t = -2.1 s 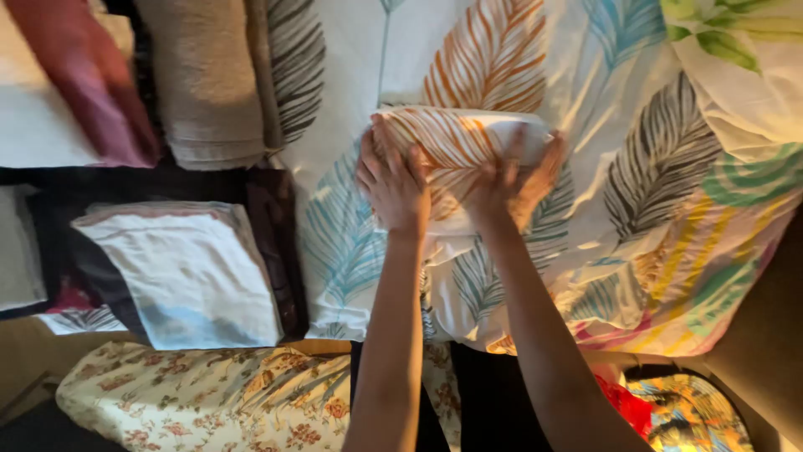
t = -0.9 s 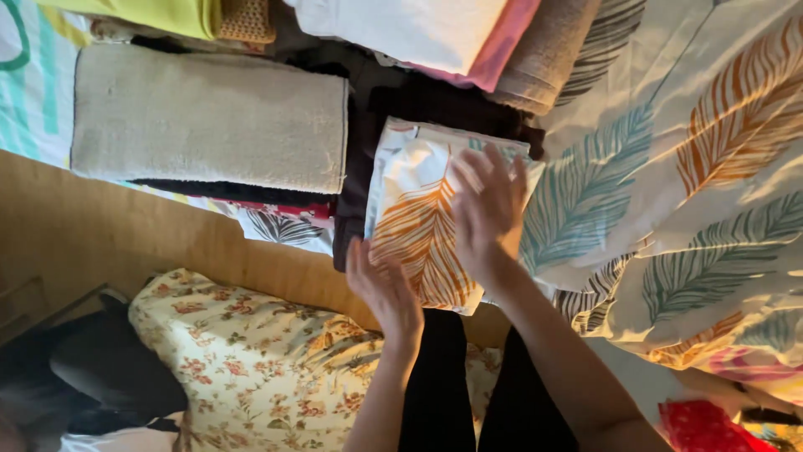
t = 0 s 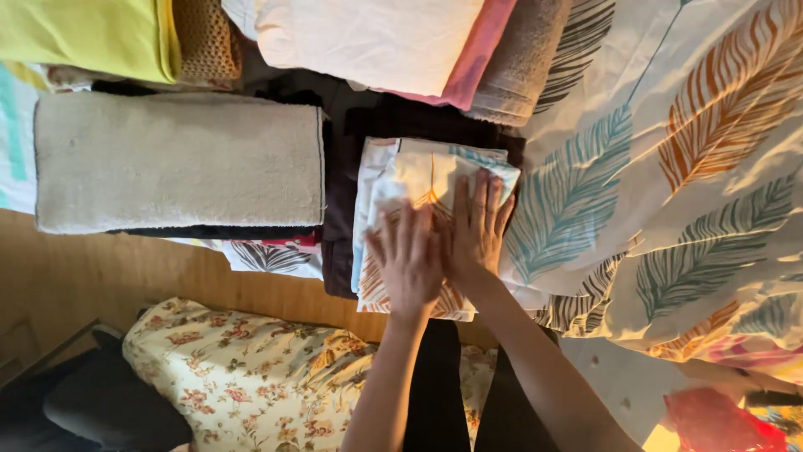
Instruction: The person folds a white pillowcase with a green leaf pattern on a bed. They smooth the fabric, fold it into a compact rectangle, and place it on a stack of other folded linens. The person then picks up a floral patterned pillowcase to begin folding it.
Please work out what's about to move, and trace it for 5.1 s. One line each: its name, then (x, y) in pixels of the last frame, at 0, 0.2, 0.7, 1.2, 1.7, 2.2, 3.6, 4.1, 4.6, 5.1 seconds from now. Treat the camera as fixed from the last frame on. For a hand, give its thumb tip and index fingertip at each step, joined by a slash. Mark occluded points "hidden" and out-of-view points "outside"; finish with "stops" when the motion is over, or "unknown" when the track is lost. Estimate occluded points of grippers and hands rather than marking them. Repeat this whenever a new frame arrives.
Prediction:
folded orange feather-print pillowcase: (433, 230) (420, 225) (382, 258) stops
left hand: (434, 234)/(421, 203) (414, 214)/(385, 184) (630, 290)/(627, 255) outside outside outside outside unknown
right hand: (443, 220)/(466, 179) (443, 200)/(453, 160) (660, 277)/(684, 251) outside outside outside outside outside outside outside

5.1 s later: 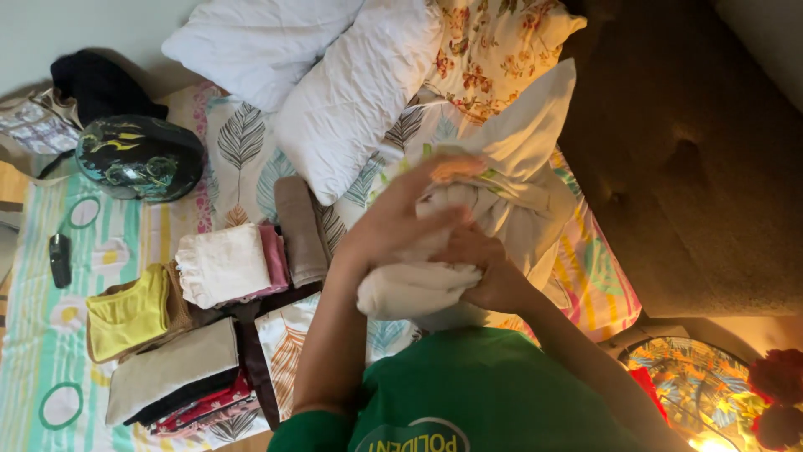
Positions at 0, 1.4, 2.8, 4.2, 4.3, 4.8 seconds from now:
white pillowcase with green leaf: (508, 188) (449, 193) (466, 264) (421, 264) (413, 264) (425, 264)
white quilted pillow: (427, 270) (360, 282) (389, 182) (340, 161) (333, 167) (293, 243)
left hand: (461, 210)/(477, 149) (489, 237)/(442, 194) (433, 160)/(423, 135) (344, 236)/(343, 227) (331, 241)/(331, 234) (405, 207)/(402, 214)
right hand: (447, 290)/(439, 266) (486, 175)/(475, 127) (486, 172)/(487, 158) (419, 182)/(390, 167) (423, 199)/(410, 188) (408, 282)/(406, 272)

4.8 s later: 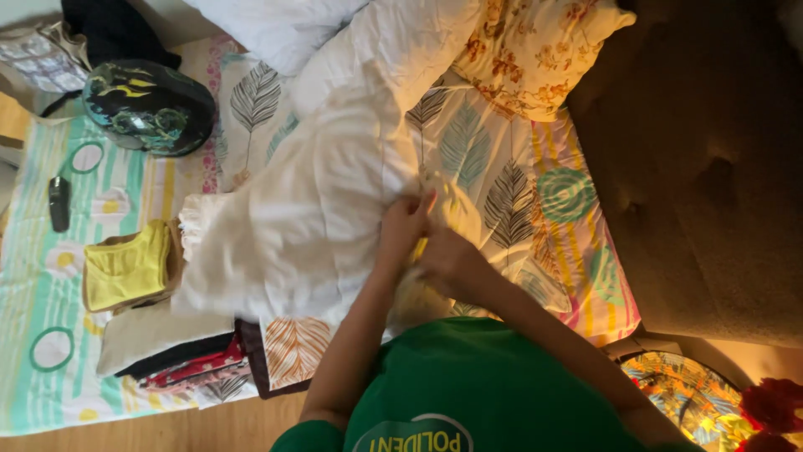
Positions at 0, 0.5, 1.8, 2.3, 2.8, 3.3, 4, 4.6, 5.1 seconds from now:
white pillowcase with green leaf: (439, 257) (452, 256) (496, 265) (489, 267) (470, 270) (471, 272) (479, 256) (499, 254) (542, 251)
white quilted pillow: (307, 220) (280, 227) (376, 189) (361, 196) (346, 211) (350, 206) (345, 205) (376, 189) (392, 136)
left hand: (428, 197)/(421, 204) (430, 187)/(407, 220) (410, 209)/(401, 223) (361, 200)/(363, 214) (401, 238)/(396, 243) (414, 256)/(420, 230) (409, 220)/(407, 217) (406, 234)/(414, 225) (471, 191)/(481, 172)
right hand: (424, 276)/(423, 266) (477, 209)/(469, 182) (449, 287)/(444, 271) (437, 294)/(428, 260) (435, 260)/(410, 243) (459, 263)/(446, 254) (417, 288)/(411, 269) (474, 263)/(462, 258) (435, 258)/(446, 219)

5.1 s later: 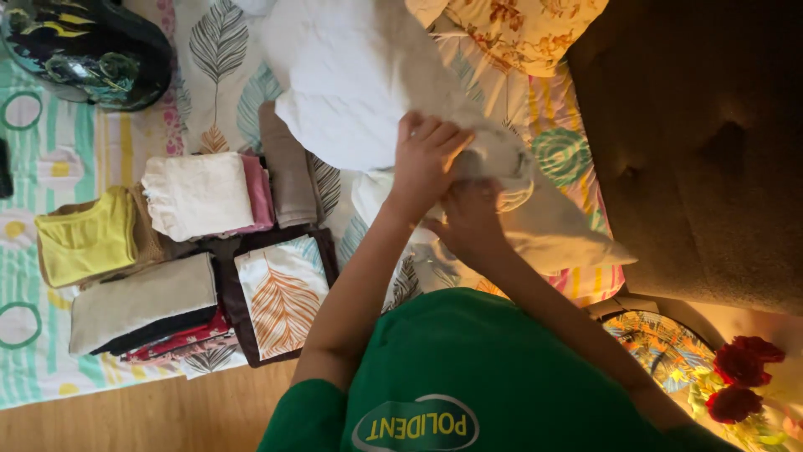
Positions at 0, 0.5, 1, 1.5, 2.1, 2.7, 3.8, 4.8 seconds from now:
white pillowcase with green leaf: (533, 220) (545, 204) (494, 195) (476, 248) (465, 227) (513, 191) (561, 221) (480, 188)
white quilted pillow: (370, 94) (361, 185) (344, 172) (353, 155) (357, 157) (328, 117) (408, 196) (364, 191)
left hand: (459, 156)/(471, 135) (430, 132)/(427, 112) (396, 233)/(394, 212) (457, 213)/(465, 188) (386, 185)/(390, 178) (433, 138)/(438, 125) (469, 234)/(482, 219) (406, 153)/(412, 170)
right hand: (421, 229)/(431, 187) (486, 208)/(464, 199) (475, 140)/(466, 124) (449, 211)/(446, 161) (471, 236)/(452, 229) (441, 231)/(436, 207) (509, 176)/(509, 169) (497, 204)/(538, 146)

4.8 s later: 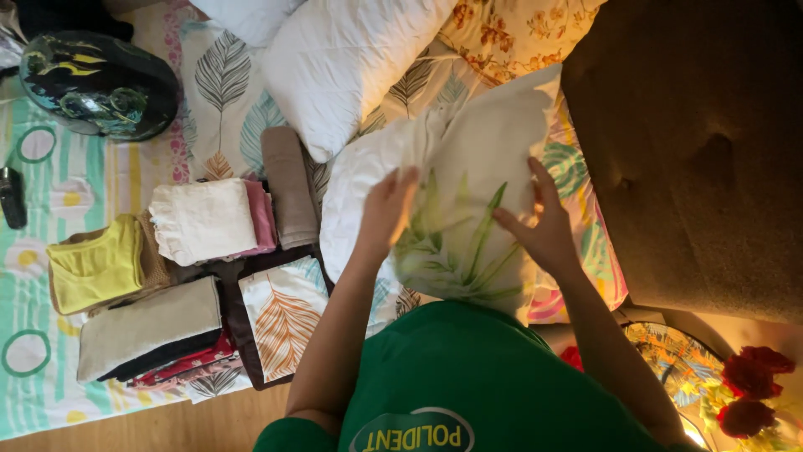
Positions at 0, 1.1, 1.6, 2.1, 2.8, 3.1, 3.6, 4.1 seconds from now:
white pillowcase with green leaf: (477, 201) (454, 202) (451, 206) (427, 200) (507, 163) (515, 155) (485, 153) (547, 171)
left hand: (404, 169)/(411, 185) (487, 237)/(489, 225) (436, 195)/(404, 146) (327, 109)/(316, 117) (490, 253)/(455, 181) (504, 237)/(489, 189) (461, 154)/(470, 105) (525, 273)/(501, 212)
right hand: (494, 216)/(532, 159) (436, 217)/(433, 203) (450, 229)/(473, 182) (539, 244)/(547, 244) (572, 160)/(551, 145) (570, 167)/(565, 140) (473, 241)/(487, 186) (581, 154)/(599, 136)

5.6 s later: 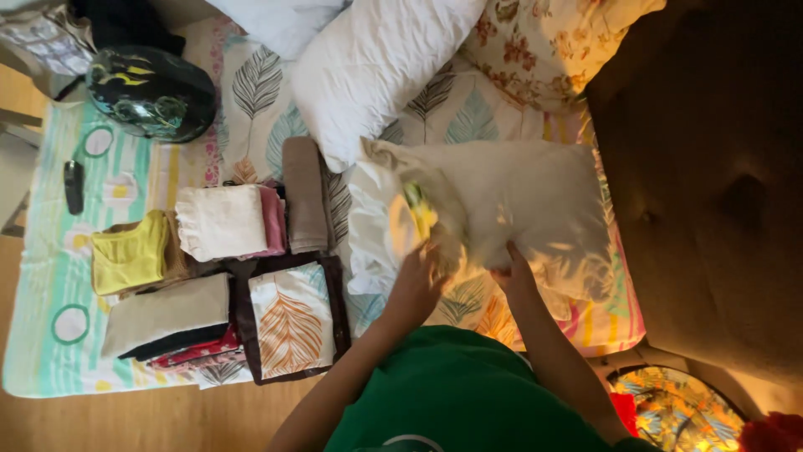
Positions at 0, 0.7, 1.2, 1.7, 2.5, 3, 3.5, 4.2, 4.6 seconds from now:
white pillowcase with green leaf: (420, 207) (279, 196) (279, 196) (279, 196) (279, 196) (349, 229) (348, 280) (343, 253) (387, 243)
white quilted pillow: (502, 213) (526, 139) (466, 101) (340, 2) (335, 70) stops
left hand: (448, 279)/(432, 245) (397, 226)/(463, 264) (372, 189)/(388, 183) (317, 86)/(321, 90) (395, 274)/(369, 240) (338, 236)/(343, 201) (338, 247)/(348, 209) (279, 238)/(278, 199) (430, 296)/(377, 233)
right hand: (504, 238)/(494, 237) (491, 204)/(520, 173) (453, 161)/(471, 136) (397, 63)/(393, 62) (392, 234)/(387, 237) (401, 231)/(402, 209) (402, 258)/(413, 230) (427, 231)/(411, 226) (433, 226)/(415, 213)

